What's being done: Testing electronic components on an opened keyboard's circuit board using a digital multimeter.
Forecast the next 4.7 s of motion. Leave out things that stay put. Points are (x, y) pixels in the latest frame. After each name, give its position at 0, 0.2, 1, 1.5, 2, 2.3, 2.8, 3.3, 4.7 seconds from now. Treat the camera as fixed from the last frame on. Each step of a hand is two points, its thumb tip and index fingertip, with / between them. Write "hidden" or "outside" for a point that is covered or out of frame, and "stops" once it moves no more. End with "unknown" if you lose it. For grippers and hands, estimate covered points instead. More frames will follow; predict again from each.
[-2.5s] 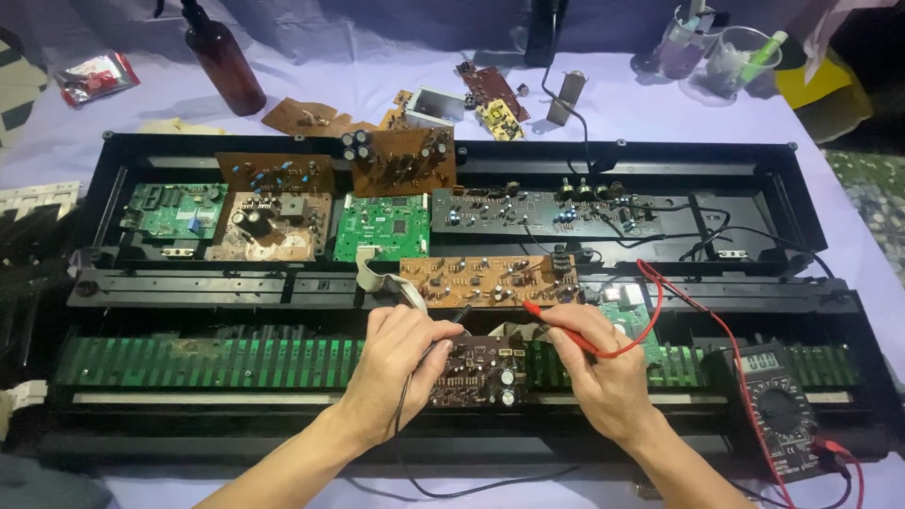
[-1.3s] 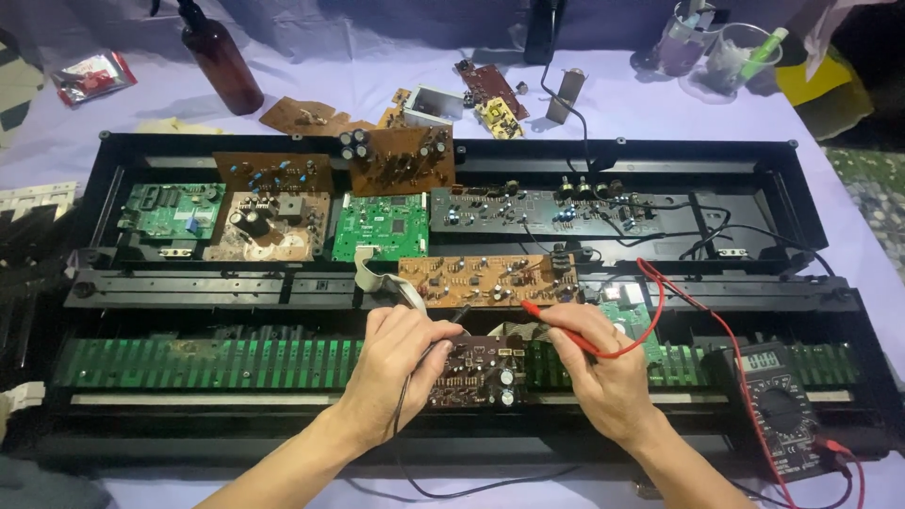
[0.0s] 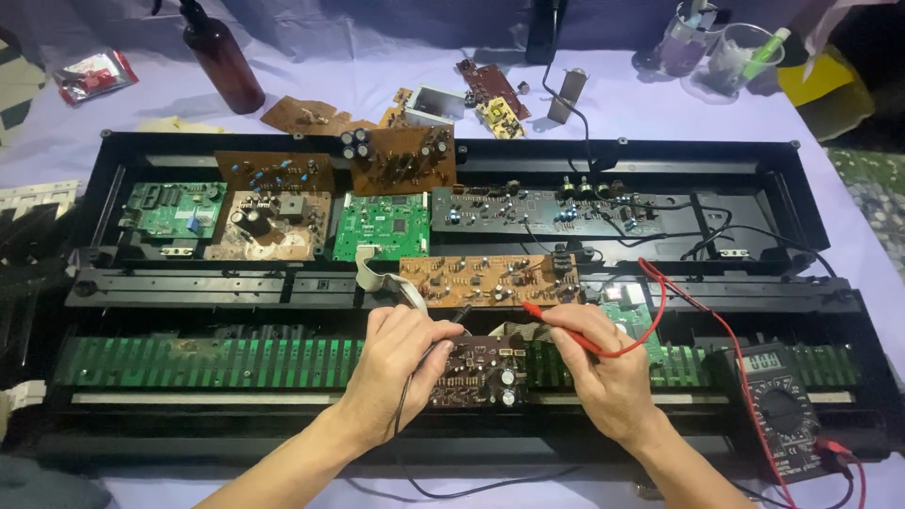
red multimeter probe: (563, 327) (562, 327) (568, 325) (564, 321) (571, 319) (576, 318) (579, 319) (582, 320) (570, 324)
right hand: (558, 334)/(546, 317) (557, 333)/(546, 316) (563, 331)/(550, 315) (558, 328)/(547, 308) (566, 324)/(552, 306) (573, 320)/(558, 309) (577, 320)/(563, 313) (578, 319)/(567, 313) (566, 326)/(558, 318)

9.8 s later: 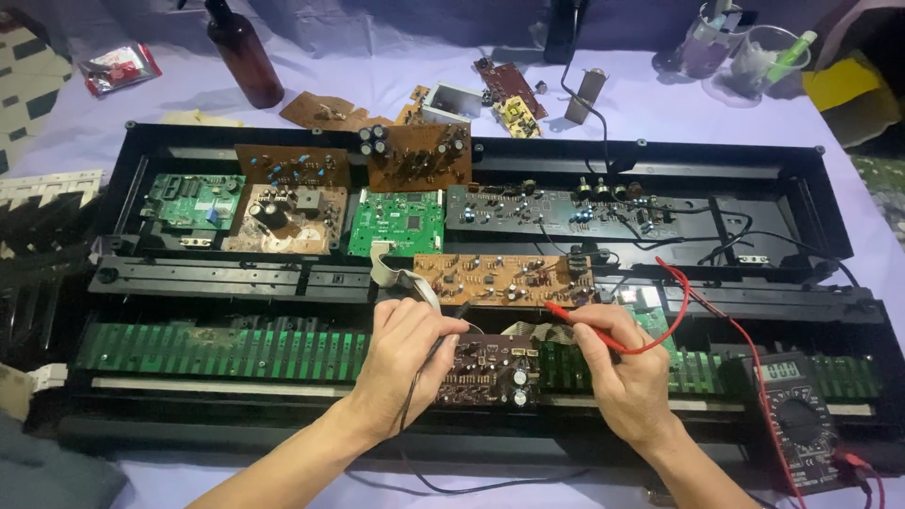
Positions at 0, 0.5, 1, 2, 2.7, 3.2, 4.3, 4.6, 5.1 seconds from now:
left hand: (455, 337)/(464, 333) (459, 337)/(465, 329) (464, 344)/(468, 336) (464, 345)/(475, 324) stops
right hand: (582, 328)/(573, 321) (582, 327)/(573, 320) (580, 330)/(572, 321) (565, 336)/(552, 316) (569, 338)/(555, 316) (571, 336)/(557, 313) (570, 336)/(555, 316) stops

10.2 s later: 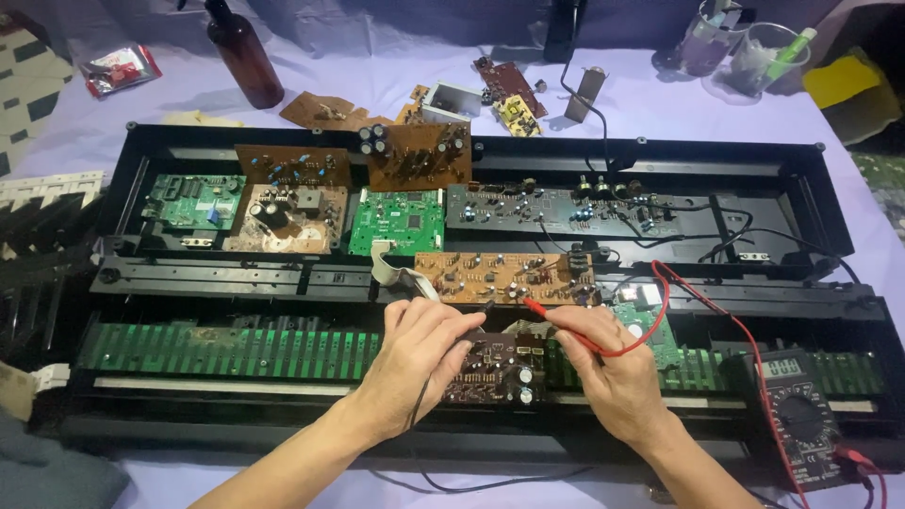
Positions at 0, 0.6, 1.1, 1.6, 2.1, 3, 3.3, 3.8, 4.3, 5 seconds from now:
black multimeter probe: (464, 331) (465, 329) (465, 329) (465, 328) (465, 328) (445, 338) stops
left hand: (465, 345)/(480, 317) (466, 345)/(481, 316) (466, 344)/(481, 314) (466, 345)/(480, 313) (466, 345)/(481, 313) (458, 337)/(466, 329) (462, 338)/(471, 324) (459, 336)/(469, 328) stops

